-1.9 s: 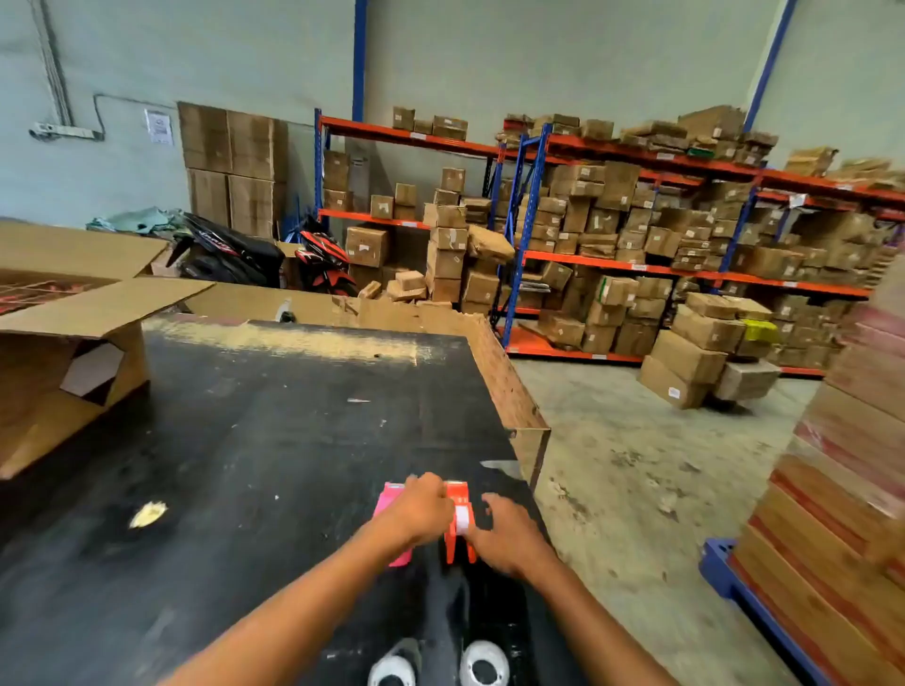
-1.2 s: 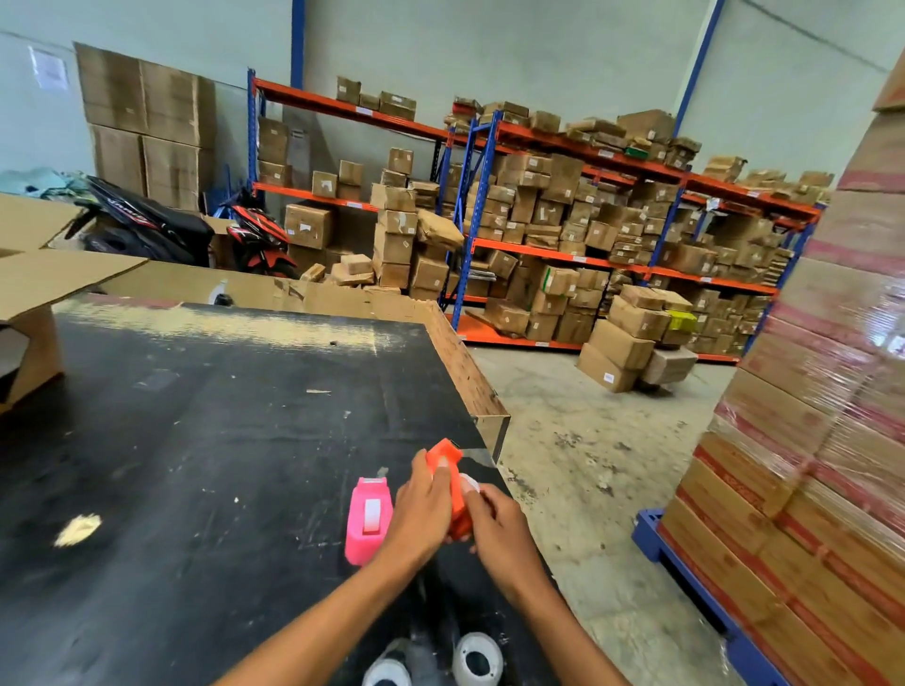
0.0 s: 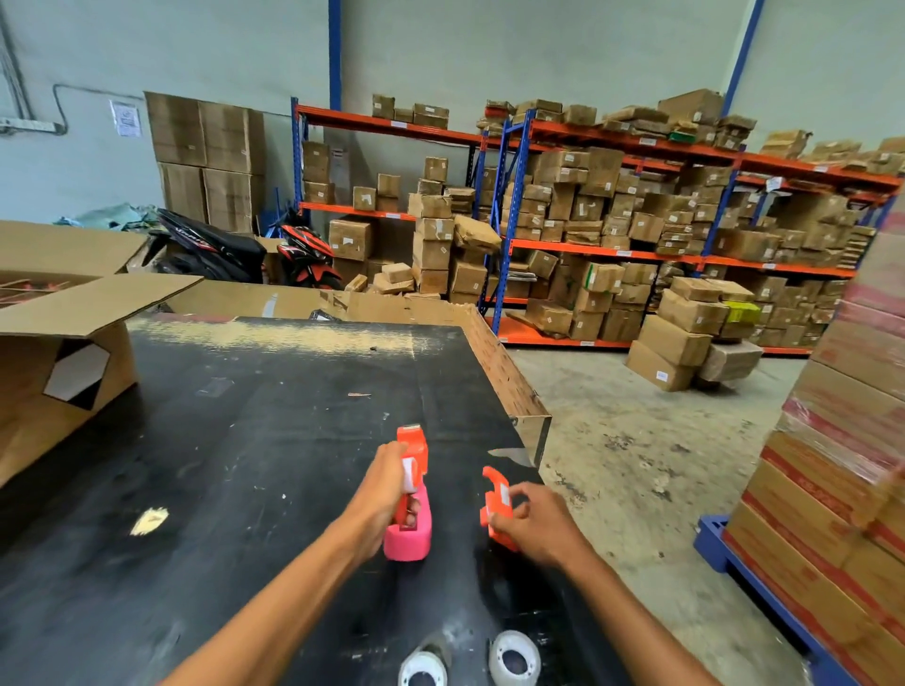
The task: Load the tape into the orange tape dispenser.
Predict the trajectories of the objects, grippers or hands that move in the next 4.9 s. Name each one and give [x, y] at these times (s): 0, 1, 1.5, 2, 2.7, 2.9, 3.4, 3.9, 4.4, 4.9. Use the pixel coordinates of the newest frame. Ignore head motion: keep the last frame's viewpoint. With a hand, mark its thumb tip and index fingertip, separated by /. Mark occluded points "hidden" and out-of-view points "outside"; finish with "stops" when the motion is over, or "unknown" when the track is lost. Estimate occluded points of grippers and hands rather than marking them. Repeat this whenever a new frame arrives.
orange tape dispenser body: [412, 467] [523, 566] outside outside [401, 530] [391, 516] [422, 505] [494, 523] [617, 641] outside
orange dispenser side cover: [498, 508] [520, 539] [536, 562] [536, 562] [485, 513] [474, 504] [459, 496] [526, 524] [629, 629] outside
clear tape roll: [513, 659] [513, 659] [488, 646] outside [413, 532] [407, 520] [437, 509] [500, 535] [587, 638] outside
white empty tape core: [410, 474] [598, 663] [596, 670] stops
left hand: [407, 456]/[417, 472] [531, 543]/[531, 544] [469, 679]/[464, 655] outside/[543, 678] [403, 505]/[421, 520] [393, 488]/[410, 508] [425, 481]/[441, 497] [491, 501]/[502, 499] [588, 600]/[599, 581] outside
right hand: [486, 507]/[497, 513] outside/[591, 658] [491, 666]/[496, 590] outside/[568, 638] [484, 501]/[485, 522] [467, 516]/[469, 514] [463, 528]/[452, 493] [534, 534]/[508, 524] [657, 663]/[607, 620] outside

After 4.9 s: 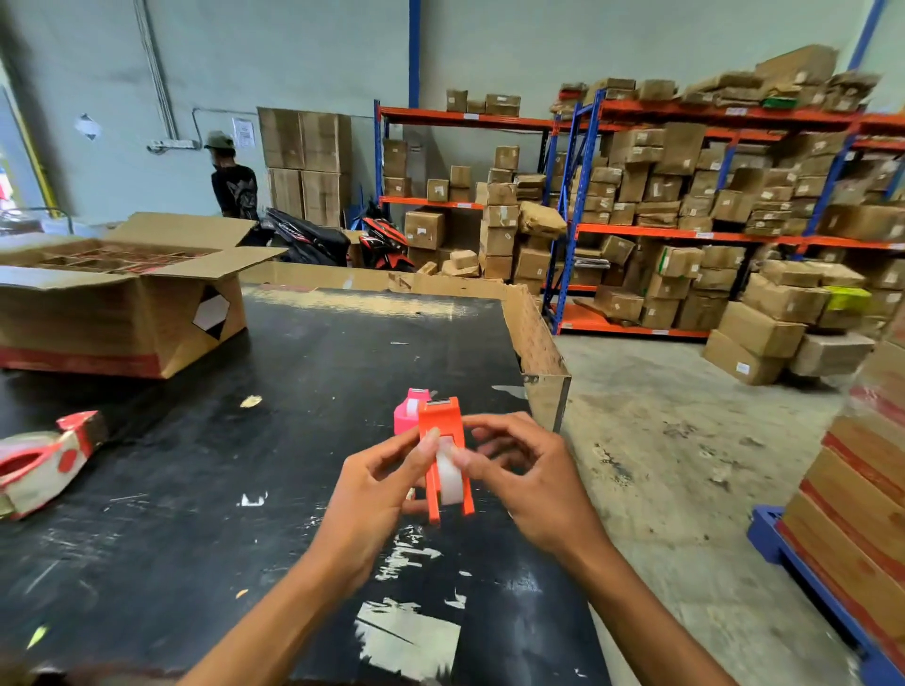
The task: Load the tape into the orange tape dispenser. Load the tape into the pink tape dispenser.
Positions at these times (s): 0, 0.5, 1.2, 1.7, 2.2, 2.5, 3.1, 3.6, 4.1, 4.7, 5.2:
orange tape dispenser body: [444, 454] [442, 434] [422, 388] [437, 395] [473, 422] [472, 421] [474, 424] [477, 415] stops
orange dispenser side cover: [465, 460] [458, 438] [430, 389] [446, 395] [481, 424] stops
clear tape roll: [448, 472] [444, 445] [412, 395] [431, 398] [469, 423] [471, 421] stops
white empty tape core: [412, 407] [412, 407] [412, 407] [412, 407] [412, 407] [412, 407] [412, 407] [412, 406] [409, 407] [431, 407] [458, 509]
left hand: [437, 439]/[455, 428] [432, 410]/[450, 407] [428, 367]/[434, 354] [443, 366]/[449, 372] [471, 393]/[471, 406] [467, 410]/[478, 416] [468, 404]/[456, 391] [412, 429]/[414, 416] [412, 430]/[399, 422] [428, 397]/[441, 414] [407, 508]/[412, 504]
right hand: [450, 451]/[453, 420] [443, 413]/[446, 409] [428, 335]/[430, 343] [444, 348]/[440, 357] [477, 399]/[470, 419] [483, 410]/[486, 427] [496, 416]/[489, 429] [414, 411]/[415, 411] [415, 407]/[415, 399] [431, 425]/[431, 385] [479, 518]/[465, 512]

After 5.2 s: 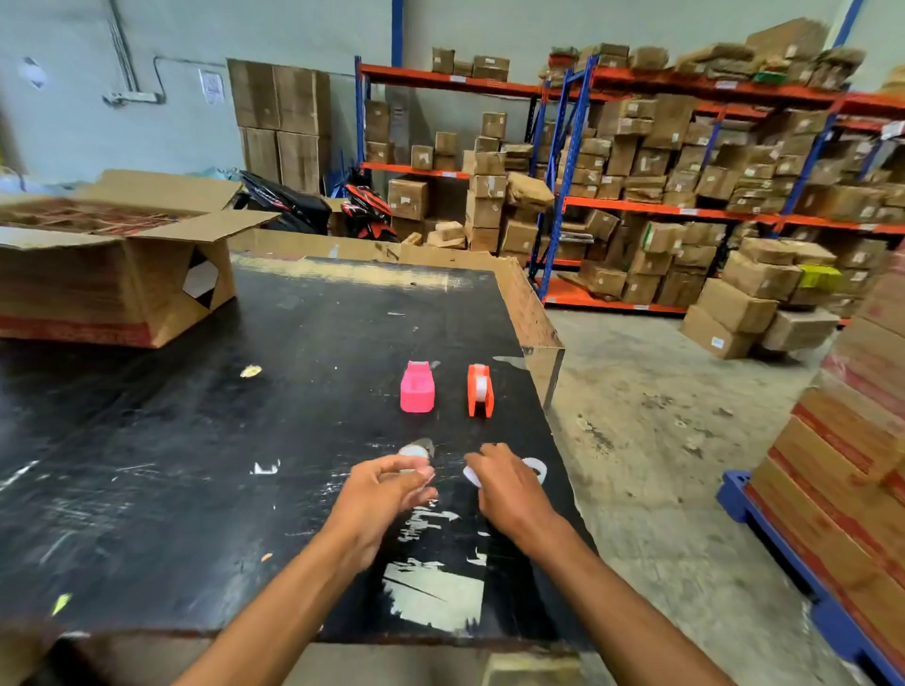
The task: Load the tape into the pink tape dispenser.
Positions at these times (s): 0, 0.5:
left hand: [427, 473]/[433, 470] [384, 459]/[387, 456]
right hand: [494, 482]/[479, 477] [425, 454]/[424, 443]

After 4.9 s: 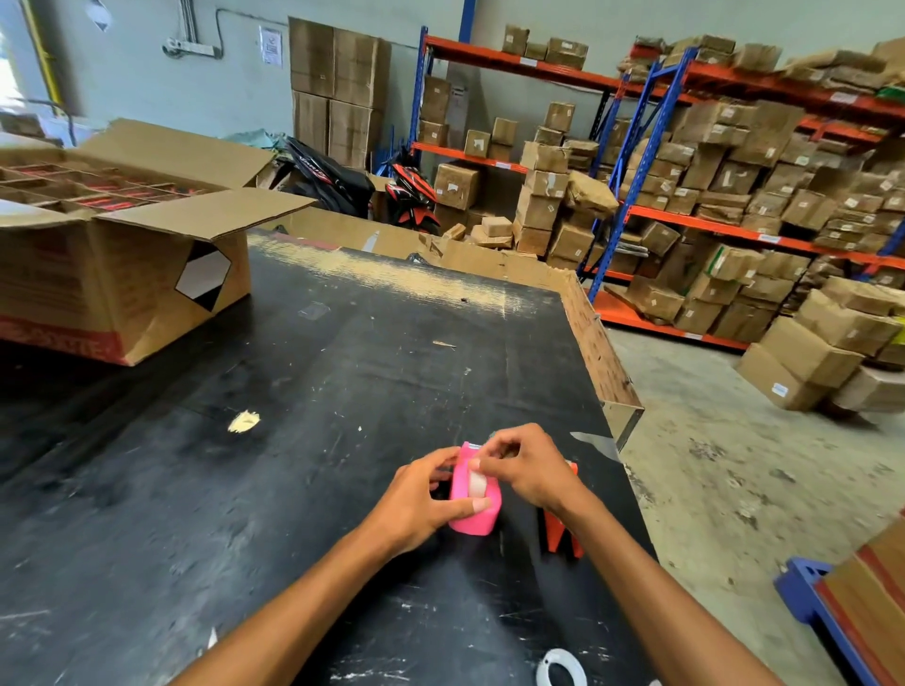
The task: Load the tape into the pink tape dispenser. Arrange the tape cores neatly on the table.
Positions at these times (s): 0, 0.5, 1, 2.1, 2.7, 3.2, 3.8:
pink tape dispenser: [475, 492] [474, 491] [473, 492] [492, 501] stops
clear tape roll: [477, 482] [477, 480] [476, 482] [500, 501] [517, 523] [517, 523] hidden
white empty tape core: outside outside outside outside outside outside [435, 515]
white empty tape core: [561, 672] [561, 672] [561, 672] [561, 672] [544, 656] [545, 651] [355, 501]
left hand: [489, 508]/[474, 449] [488, 500]/[478, 452] [484, 505]/[475, 461] [523, 522]/[508, 444] outside/[580, 680] outside [368, 529]/[365, 503]
right hand: [470, 464]/[474, 465] [467, 431]/[472, 435] [477, 446]/[475, 450] [629, 523]/[622, 513] outside outside [427, 526]/[436, 501]

